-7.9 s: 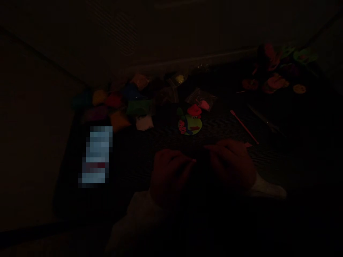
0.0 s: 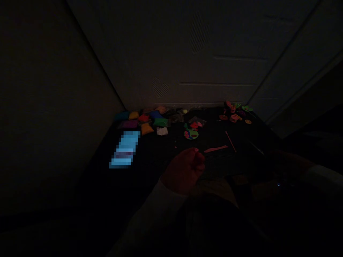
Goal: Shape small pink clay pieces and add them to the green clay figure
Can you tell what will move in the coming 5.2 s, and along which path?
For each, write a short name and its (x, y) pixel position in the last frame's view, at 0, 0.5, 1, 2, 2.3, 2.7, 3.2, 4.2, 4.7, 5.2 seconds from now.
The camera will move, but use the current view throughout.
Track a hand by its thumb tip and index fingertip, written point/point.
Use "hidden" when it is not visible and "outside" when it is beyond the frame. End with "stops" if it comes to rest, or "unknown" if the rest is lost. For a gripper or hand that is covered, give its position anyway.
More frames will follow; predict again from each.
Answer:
metal scissors: (263, 153) (237, 168) (231, 165) (228, 166) (228, 166) (227, 165) (225, 159) (219, 157) (208, 147) (204, 142)
small pink clay piece: (197, 150) (194, 149) (196, 151) (197, 152) (196, 152) (196, 151) (198, 145) (194, 145) (184, 140) (180, 137)
left hand: (193, 152)/(194, 151) (190, 152)/(191, 149) (193, 154)/(194, 150) (193, 155)/(193, 150) (193, 156)/(193, 151) (193, 155)/(193, 150) (174, 149)/(174, 147) (167, 146)/(169, 143) (167, 142)/(167, 140) (179, 136)/(179, 136)
right hand: (276, 158)/(268, 153) (258, 182)/(245, 164) (251, 179)/(238, 161) (250, 179)/(236, 163) (249, 178)/(236, 164) (246, 176)/(235, 164) (243, 170)/(234, 159) (234, 167)/(227, 156) (222, 151)/(214, 144) (220, 146)/(211, 138)

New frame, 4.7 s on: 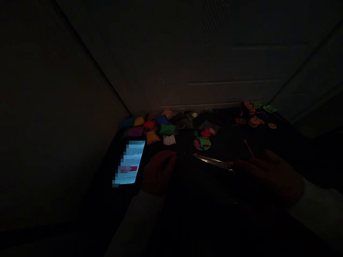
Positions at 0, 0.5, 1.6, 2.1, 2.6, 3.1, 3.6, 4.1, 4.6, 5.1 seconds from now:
metal scissors: (226, 166) (224, 162) (224, 165) (224, 167) (224, 167) (225, 167) (225, 166) (225, 167) (228, 167) (247, 156)
left hand: (175, 158)/(175, 153) (190, 153)/(190, 151) (187, 151)/(189, 151) (192, 156)/(191, 154) (193, 157)/(194, 155) (194, 160)/(193, 157) (194, 160)/(193, 156) (194, 159)/(193, 156) (191, 156)/(189, 153) (196, 158)/(193, 155)
right hand: (246, 174)/(235, 163) (244, 167)/(230, 154) (241, 166)/(228, 157) (241, 167)/(229, 159) (241, 167)/(229, 159) (241, 168)/(228, 159) (241, 168)/(228, 159) (240, 168)/(228, 160) (244, 171)/(230, 161) unknown

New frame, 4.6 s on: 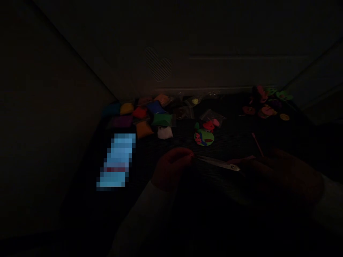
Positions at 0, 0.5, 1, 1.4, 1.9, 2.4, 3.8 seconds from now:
metal scissors: (233, 167) (256, 155) (279, 144) (273, 141) stops
small pink clay piece: (192, 155) (199, 161) (203, 164) (208, 164) (207, 161) (209, 149) (198, 142)
left hand: (192, 157)/(190, 153) (199, 162)/(195, 157) (202, 166)/(200, 162) (207, 166)/(205, 163) (205, 164)/(205, 160) (194, 153)/(194, 148) (192, 142)/(194, 137)

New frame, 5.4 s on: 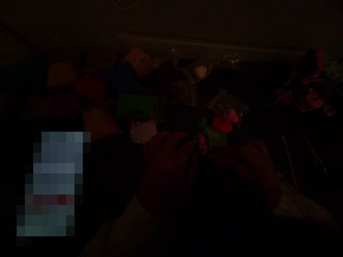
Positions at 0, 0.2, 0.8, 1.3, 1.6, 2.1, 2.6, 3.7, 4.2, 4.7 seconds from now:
thin pink sculpting stick: (289, 161) (289, 161) (289, 161) (289, 161) (286, 152) (312, 156) (243, 171) (315, 163) (266, 161) (260, 161)
right hand: (218, 167)/(210, 157) (218, 167)/(208, 157) (282, 162)/(275, 151) (290, 165)/(286, 157) (283, 158)/(282, 153) (297, 162)/(290, 146) (244, 175)/(238, 168) (321, 168)/(308, 159) (264, 157)/(256, 155) (257, 159)/(249, 156)

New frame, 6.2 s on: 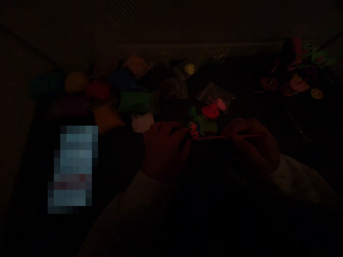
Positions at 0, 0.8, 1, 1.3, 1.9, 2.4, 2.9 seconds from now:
thin pink sculpting stick: (232, 136) (229, 135) (233, 135) (230, 139) (231, 139) (231, 139) (283, 127)
left hand: (189, 141)/(189, 130) (189, 141)/(189, 130) (189, 141)/(189, 130) (189, 140)/(189, 130) (190, 140)/(190, 130) (189, 140)/(189, 129) (152, 166)/(151, 149)
right hand: (234, 140)/(228, 135) (235, 137)/(229, 135) (236, 137)/(229, 136) (234, 142)/(228, 139) (234, 143)/(227, 139) (236, 143)/(229, 139) (289, 142)/(284, 131)

